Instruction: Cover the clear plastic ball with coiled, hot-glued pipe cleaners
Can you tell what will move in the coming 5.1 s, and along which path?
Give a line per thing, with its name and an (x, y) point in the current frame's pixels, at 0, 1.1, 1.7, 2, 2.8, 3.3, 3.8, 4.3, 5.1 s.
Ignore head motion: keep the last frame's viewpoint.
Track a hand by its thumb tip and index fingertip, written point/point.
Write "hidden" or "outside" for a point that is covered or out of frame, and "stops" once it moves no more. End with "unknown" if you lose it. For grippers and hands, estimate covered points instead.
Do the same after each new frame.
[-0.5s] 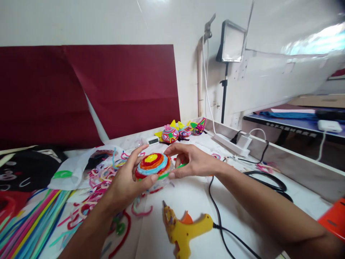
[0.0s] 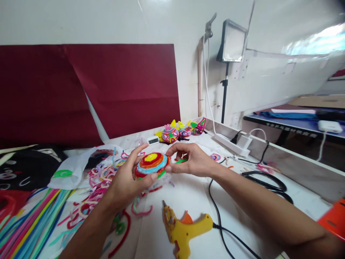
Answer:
left hand: (157, 171)/(146, 145) (152, 165)/(141, 143) (155, 162)/(146, 146) (157, 162)/(147, 146) (156, 166)/(147, 146) (157, 168)/(146, 147) (155, 166)/(146, 146) (158, 164)/(146, 145) (155, 163)/(147, 147)
right hand: (163, 171)/(167, 159) (160, 175)/(161, 155) (157, 169)/(162, 155) (157, 171)/(162, 155) (157, 175)/(162, 156) (157, 176)/(161, 156) (158, 175)/(162, 155) (159, 179)/(160, 155) (157, 180)/(161, 158)

